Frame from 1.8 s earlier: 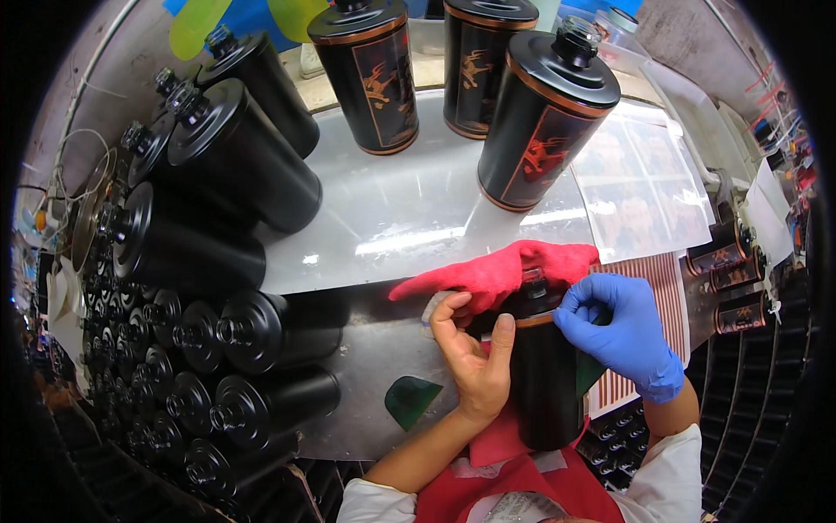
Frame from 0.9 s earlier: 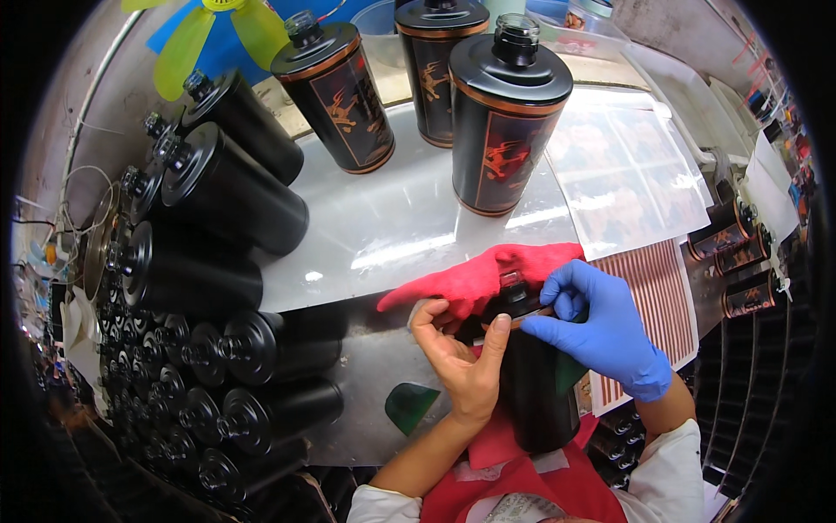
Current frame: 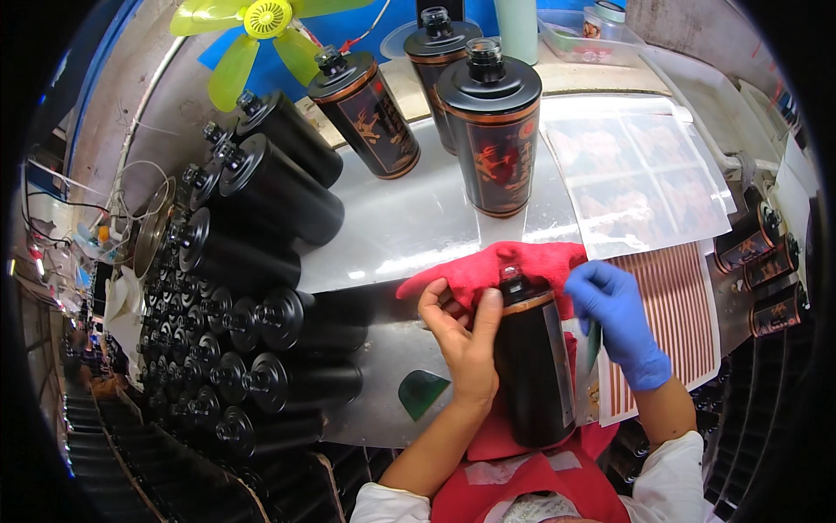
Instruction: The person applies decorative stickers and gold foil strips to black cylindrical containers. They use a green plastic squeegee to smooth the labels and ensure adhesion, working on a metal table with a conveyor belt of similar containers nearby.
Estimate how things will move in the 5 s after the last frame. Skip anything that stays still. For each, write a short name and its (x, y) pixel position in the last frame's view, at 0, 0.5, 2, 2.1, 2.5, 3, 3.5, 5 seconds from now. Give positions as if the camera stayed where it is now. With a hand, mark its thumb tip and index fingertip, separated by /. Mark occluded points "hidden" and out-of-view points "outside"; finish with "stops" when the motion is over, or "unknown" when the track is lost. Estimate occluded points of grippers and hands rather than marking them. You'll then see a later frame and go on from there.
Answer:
black bottle with decorative label: (534, 366) (534, 366) (518, 359) (519, 358) (515, 361) (508, 355) (509, 355) (551, 385)
green plastic squeegee: (593, 343) (620, 310) (568, 321) (573, 317) (540, 324) (533, 319) (537, 317) (592, 446)
gold foil strip: (525, 305) (517, 300) (511, 297) (511, 296) (493, 306) (482, 302) (486, 298) (535, 296)
left hand: (497, 294)/(443, 276) (523, 301)/(448, 277) (531, 438)/(476, 362) (526, 438)/(476, 362) (541, 445)/(505, 383) (523, 426)/(546, 402) (535, 433)/(519, 386) (557, 430)/(544, 326)
right hand: (567, 285)/(565, 289) (622, 300)/(616, 261) (572, 305)/(577, 276) (576, 305)/(582, 277) (550, 315)/(556, 283) (541, 314)/(549, 282) (544, 311)/(552, 281) (610, 408)/(605, 411)

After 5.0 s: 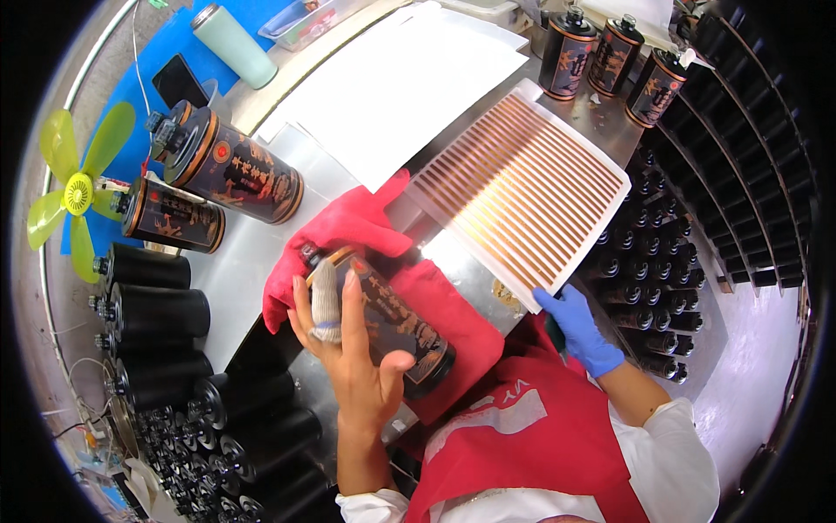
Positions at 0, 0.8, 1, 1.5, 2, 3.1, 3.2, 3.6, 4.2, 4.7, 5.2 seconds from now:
green plastic squeegee: (555, 333) (610, 340) (608, 346) (648, 324) (610, 253) (592, 242) (587, 245) (583, 248) (558, 296) (534, 337) (540, 350)
gold foil strip: (336, 258) (335, 254) (330, 258) (319, 266) stops
gold foil strip: hidden (513, 285) (499, 303) (473, 367) (490, 323) (492, 316) (491, 318) (500, 312) (466, 350) (447, 376) (447, 377)
left hand: (420, 357)/(351, 276) (433, 369)/(360, 350) (442, 371)/(357, 354) (415, 427)/(425, 426) (420, 394)/(416, 395) (426, 383)/(405, 385) (425, 385)/(403, 384) (455, 387)/(379, 360) (441, 377)/(359, 350) (437, 376)/(358, 363) (450, 366)/(382, 334)
right hand: (541, 291)/(542, 296) (566, 304)/(569, 303) (555, 324)/(555, 312) (547, 296)/(561, 261) (569, 226)/(575, 227) (552, 226)/(560, 226) (549, 229)/(557, 229) (542, 235)/(551, 234) (513, 283)/(521, 278) (488, 328)/(495, 323) (492, 343)/(497, 337)

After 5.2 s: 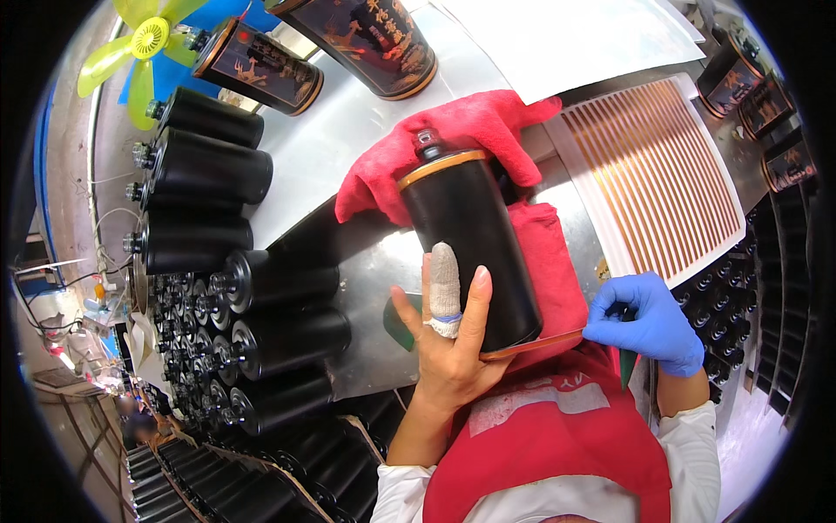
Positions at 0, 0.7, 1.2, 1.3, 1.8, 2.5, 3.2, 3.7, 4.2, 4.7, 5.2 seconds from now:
green plastic squeegee: (627, 361) (586, 372) (585, 375) (584, 373) (590, 362) (606, 318) (564, 354) (543, 368) (558, 356) (561, 342) (563, 341)
gold foil strip: (522, 346) (500, 350) (507, 347) (508, 348) (511, 345) (510, 340) (497, 346) (490, 349) (491, 348) (486, 346) (493, 343)
left hand: (526, 334)/(476, 270) (510, 334)/(430, 279) (528, 338)/(469, 272) (524, 335)/(464, 273) (494, 357)/(425, 274) (524, 340)/(429, 263) (504, 331)/(444, 275) (511, 342)/(429, 281) (493, 343)/(464, 282) (489, 338)/(424, 281) (495, 335)/(427, 275)
right hand: (585, 330)/(591, 325) (540, 340)/(547, 333) (539, 339)/(548, 333) (540, 336)/(550, 331) (544, 324)/(552, 324) (599, 308)/(602, 273) (555, 349)/(562, 314) (544, 362)/(546, 333) (556, 349)/(561, 321) (559, 326)/(565, 302) (559, 325)/(566, 299)

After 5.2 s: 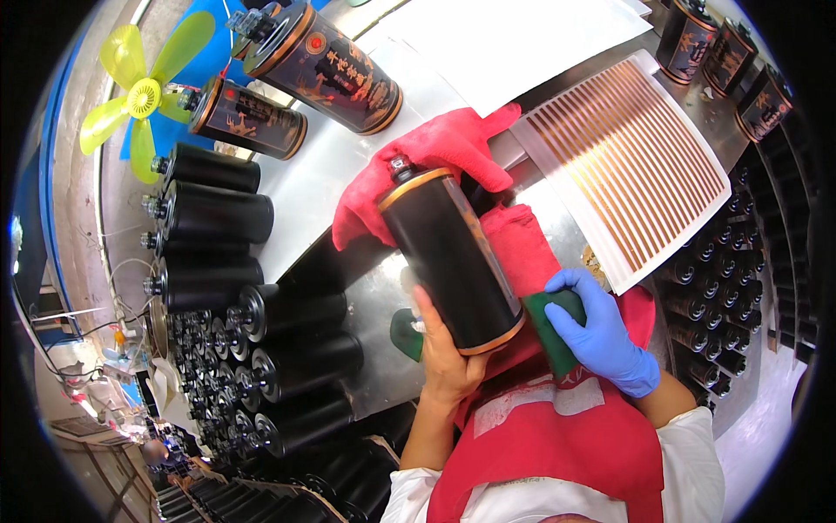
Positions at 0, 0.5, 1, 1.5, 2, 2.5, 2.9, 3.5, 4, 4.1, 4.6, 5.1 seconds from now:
black bottle with decorative label: (451, 259) (449, 261) (449, 255) (462, 245) (493, 251) (408, 237) (269, 146) stops
green plastic squeegee: (555, 328) (554, 330) (563, 322) (484, 174) (503, 154) (425, 284) (251, 129) (569, 85) (549, 130) (553, 126) (570, 105) (536, 156)
gold foil strip: (413, 183) (413, 185) (416, 191) (417, 187) (453, 196) (346, 239) (227, 150) stops
gold foil strip: (495, 343) (493, 341) (504, 326) (517, 308) (533, 319) (426, 250) (326, 188) (331, 181) stops
black cylindrical bottle: (216, 214) (216, 214) (216, 214) (216, 214) (216, 214) (199, 220) (217, 252) (247, 293) (464, 279) (462, 257) (473, 251) (478, 249)
translucent white cover sheet: (512, 44) (512, 44) (512, 44) (512, 44) (512, 44) (512, 44) (512, 44) (512, 44) (515, 11) (514, 8) (507, 12) (509, 18)
left hand: (493, 333)/(420, 286) (504, 341)/(419, 289) (508, 349)/(532, 326) (508, 361)/(510, 349) (220, 255)/(173, 254) (185, 207)/(158, 214) (212, 255)/(200, 264) (184, 304)/(181, 314) (398, 190)/(389, 198) (392, 172)/(387, 182) (395, 157)/(398, 162) (390, 154)/(394, 164)
right hand: (549, 314)/(552, 289) (546, 315)/(547, 292) (560, 301)/(556, 279) (415, 147)/(420, 138) (408, 166)/(441, 153) (253, 168)/(292, 147) (186, 122)/(207, 98) (493, 46)/(488, 39) (497, 106)/(496, 98) (498, 100)/(496, 95) (503, 94)/(507, 92) (496, 115)/(505, 112)

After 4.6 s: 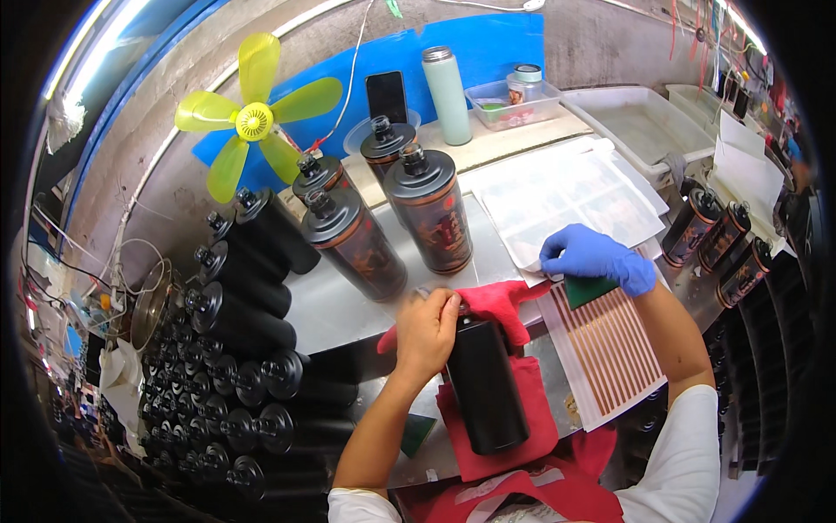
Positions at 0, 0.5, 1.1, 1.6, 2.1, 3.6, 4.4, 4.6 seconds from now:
green plastic squeegee: (588, 289) (552, 321) (607, 279) (704, 231) (649, 219) (650, 256) (659, 231) (674, 235)
translucent white cover sheet: (568, 207) (567, 211) (572, 203) (637, 177) (631, 166) stops
decorative label sticker: hidden hidden hidden (609, 221) (609, 221) (620, 215) (623, 210) (638, 208)
left hand: (458, 299)/(456, 301) (456, 296)/(453, 302) (454, 297)/(452, 305) (453, 299)/(457, 304) (438, 300)/(449, 305) (498, 412)/(445, 365) (497, 405)/(443, 356) (492, 404)/(438, 354)
right hand: (545, 271)/(546, 268) (533, 285)/(539, 283) (576, 247)/(577, 252) (695, 189)/(693, 192) (634, 189)/(632, 180) (649, 214)/(646, 216) (656, 184)/(658, 185) (666, 199)/(668, 205)

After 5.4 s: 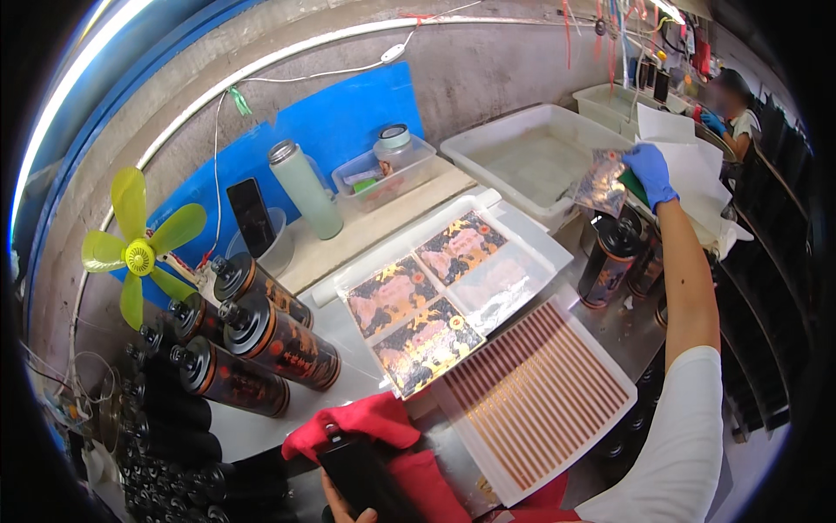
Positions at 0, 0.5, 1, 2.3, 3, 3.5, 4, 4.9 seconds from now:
green plastic squeegee: (632, 184) (635, 185) (637, 186) (462, 518) outside (428, 488) (420, 482) (426, 476)
decorative label sticker: (602, 182) (606, 183) (610, 184) (415, 475) outside (392, 491) (393, 490) (390, 476)
left hand: (375, 509)/(323, 467) (374, 518)/(328, 484) (379, 508)/(333, 468) (387, 512)/(329, 460) outside (334, 480)/(333, 473) (333, 471)/(331, 469) (324, 459)/(320, 452)
right hand: (624, 158)/(633, 159) (621, 225)/(624, 220) (623, 160)/(629, 157) (408, 473)/(411, 457) outside (381, 454)/(385, 449) (379, 449)/(385, 448) (388, 450)/(393, 447)

